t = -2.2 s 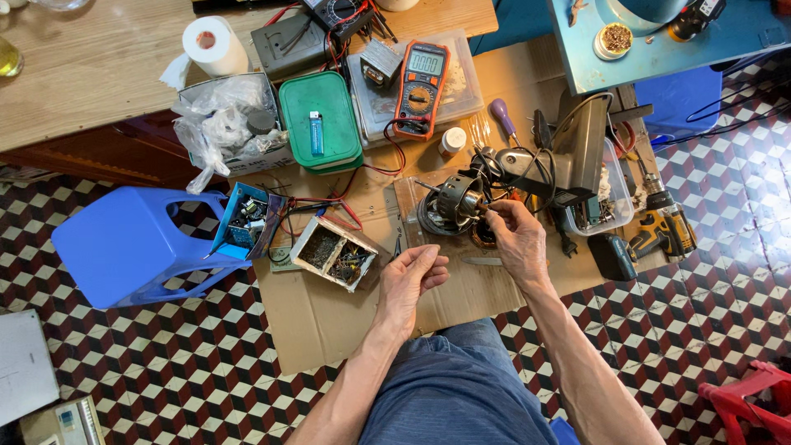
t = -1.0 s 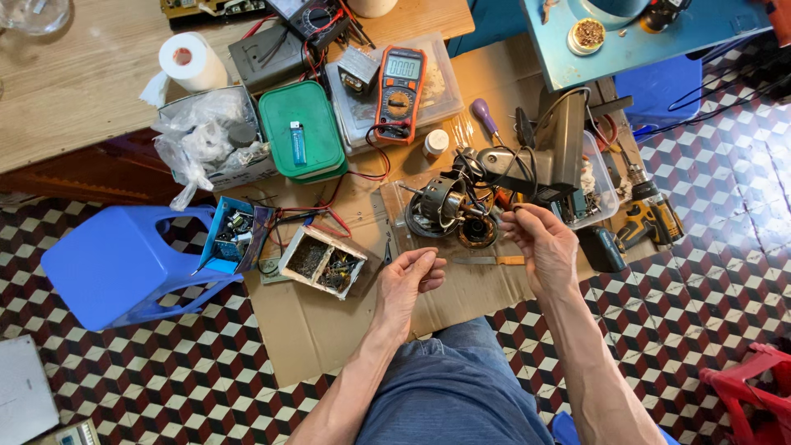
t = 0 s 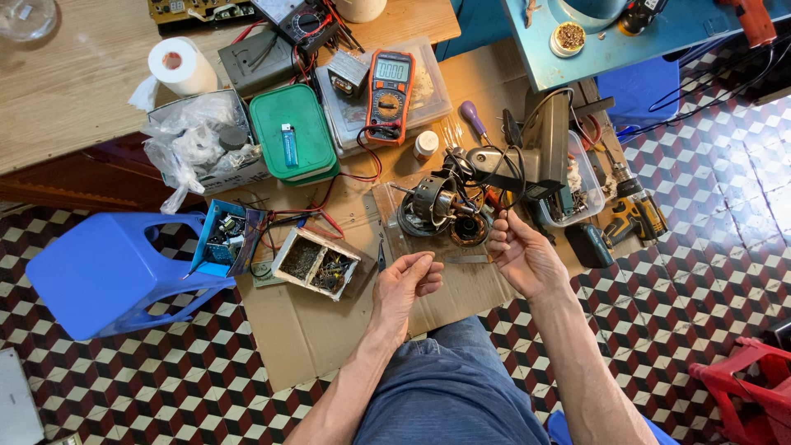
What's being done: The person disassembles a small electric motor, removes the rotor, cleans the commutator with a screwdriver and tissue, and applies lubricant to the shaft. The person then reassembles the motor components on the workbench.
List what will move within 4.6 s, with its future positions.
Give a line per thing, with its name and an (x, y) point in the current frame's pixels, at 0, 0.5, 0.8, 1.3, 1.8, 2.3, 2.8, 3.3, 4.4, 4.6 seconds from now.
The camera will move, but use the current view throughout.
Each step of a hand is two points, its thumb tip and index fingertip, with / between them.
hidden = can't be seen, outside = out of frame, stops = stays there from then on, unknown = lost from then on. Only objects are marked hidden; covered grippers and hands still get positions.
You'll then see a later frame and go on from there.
left hand: (426, 260)/(431, 258) (417, 263)/(423, 261) (414, 267)/(419, 265) (413, 266)/(418, 264) (414, 264)/(419, 262) (411, 263)/(417, 261) (410, 257)/(414, 258) (438, 224)/(450, 234) (542, 106)/(539, 105) (540, 104)/(537, 102)
right hand: (515, 211)/(506, 216) (496, 213)/(493, 213) (483, 217)/(482, 211) (479, 216)/(477, 210) (477, 215)/(471, 210) (469, 216)/(470, 208) (496, 215)/(493, 216) (517, 236)/(513, 227) (557, 99)/(555, 84) (555, 97)/(546, 92)

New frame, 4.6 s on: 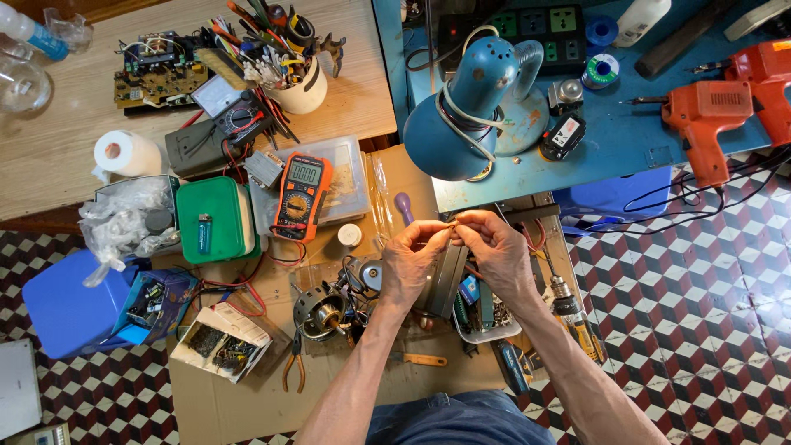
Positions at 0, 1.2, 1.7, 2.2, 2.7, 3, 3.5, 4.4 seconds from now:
tiny washer: (452, 224) (455, 238) (456, 242) (458, 240) (456, 240) hidden hidden hidden
left hand: (445, 233)/(447, 227) (443, 235)/(451, 239) (443, 239)/(453, 244) (447, 240)/(456, 241) (451, 249)/(449, 242) (459, 254)/(456, 246) (363, 355)/(363, 341) (300, 361)/(308, 348)
right hand: (461, 228)/(457, 219) (468, 234)/(460, 239) (466, 239)/(460, 243) (469, 237)/(463, 241) (468, 242)/(458, 240) (475, 244)/(466, 245) (404, 318)/(402, 309) (367, 334)/(373, 319)

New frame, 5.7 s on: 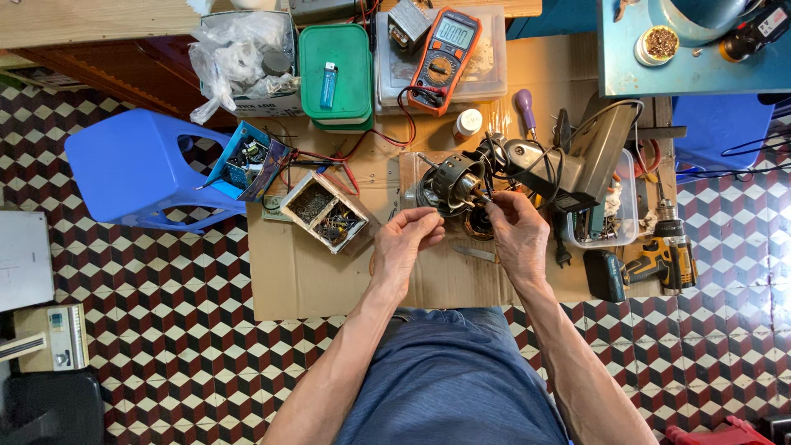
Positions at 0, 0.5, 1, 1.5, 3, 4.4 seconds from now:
left hand: (433, 216)/(435, 212) (443, 176)/(441, 174) (444, 182)/(441, 180) (440, 183)/(437, 180) (442, 181)/(439, 178) (464, 235)/(471, 239)
right hand: (489, 205)/(494, 194) (490, 204)/(493, 196) (488, 206)/(487, 200) (482, 212)/(493, 197) (484, 204)/(487, 201) (478, 251)/(480, 234)

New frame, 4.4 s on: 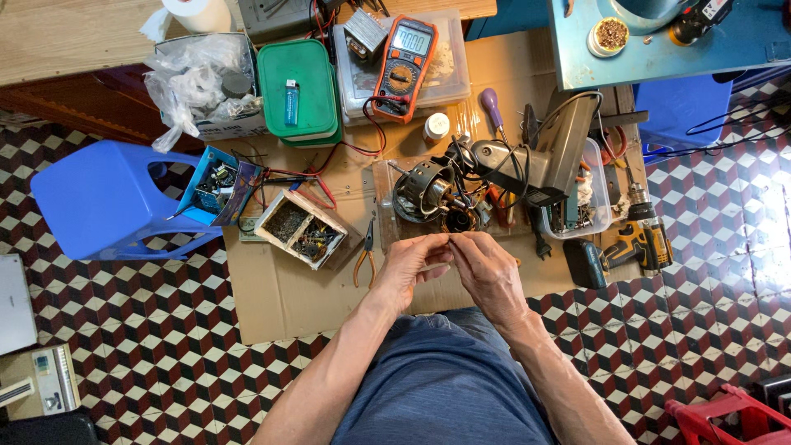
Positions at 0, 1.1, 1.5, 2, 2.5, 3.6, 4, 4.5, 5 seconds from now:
motor rotor with steel shaft: (438, 193) (438, 193) (438, 193) (439, 189) (438, 187) (460, 201) (469, 207) (513, 219) (532, 223)
left hand: (439, 237)/(448, 240) (393, 206)/(390, 197) (394, 202)/(389, 191) (435, 203)/(403, 171) (430, 200)/(413, 183) (428, 200)/(412, 181) (429, 201)/(410, 181) (426, 200)/(411, 180) (423, 204)/(408, 182)
right hand: (454, 251)/(454, 235) (464, 209)/(468, 199) (454, 206)/(459, 195) (439, 203)/(457, 178) (437, 196)/(450, 188) (459, 204)/(465, 199) (465, 222)/(480, 198) (514, 227)/(515, 213) (550, 228)/(532, 219)

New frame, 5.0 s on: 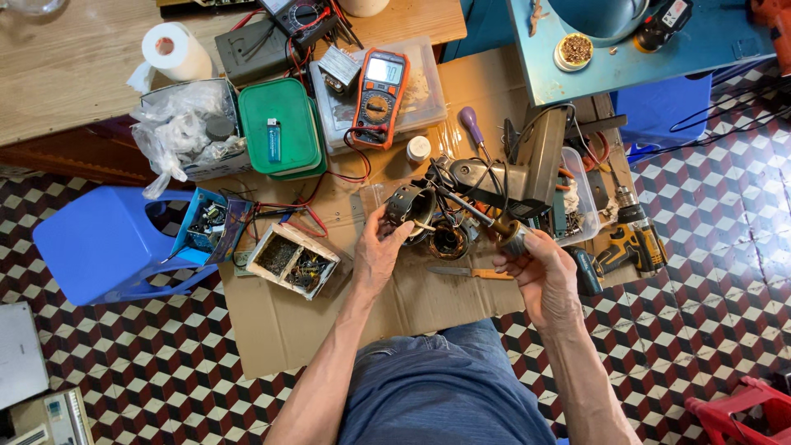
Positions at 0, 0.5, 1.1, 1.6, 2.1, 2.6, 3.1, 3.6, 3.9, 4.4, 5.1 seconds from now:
motor rotor with steel shaft: (513, 237) (562, 179) (565, 112) (555, 110) (556, 114) (559, 118) (557, 126) stops
left hand: (408, 224)/(393, 204) (515, 176)/(515, 164) (530, 110)/(536, 112) (521, 107)/(528, 107) (521, 109)/(525, 110) (527, 114)/(527, 114) (525, 121)/(531, 113) (531, 123)/(535, 117) (533, 119)/(538, 116) stops
right hand: (533, 240)/(515, 232) (573, 187)/(567, 167) (580, 113)/(563, 102) (566, 114)/(553, 99) (564, 121)/(553, 104) (568, 127)/(557, 108) (561, 137)/(561, 108) (565, 137)/(552, 104) stops

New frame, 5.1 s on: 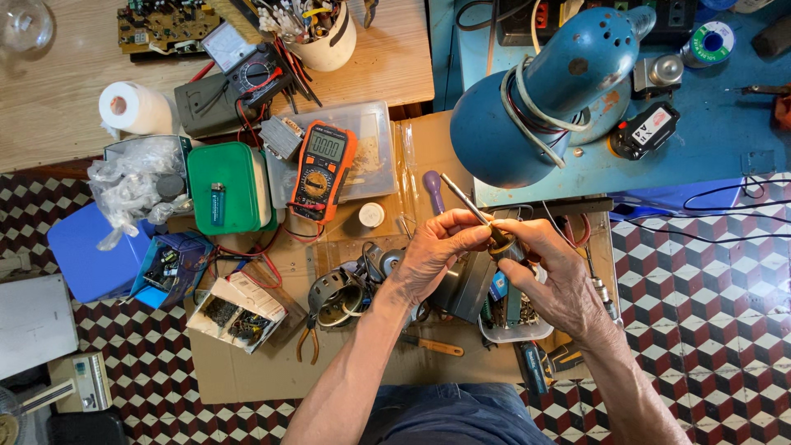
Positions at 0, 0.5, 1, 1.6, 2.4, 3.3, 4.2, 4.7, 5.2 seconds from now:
motor rotor with steel shaft: (503, 245) (504, 245) (504, 245) (506, 248) (502, 250) (502, 251) (504, 249) (494, 245) (464, 248)
right hand: (505, 265)/(499, 222) (506, 265)/(501, 220) (505, 265)/(500, 220) (505, 269)/(508, 226) (502, 268)/(501, 224) (501, 269)/(498, 227) (506, 268)/(500, 226) (490, 261)/(494, 226) (493, 257)/(491, 246)

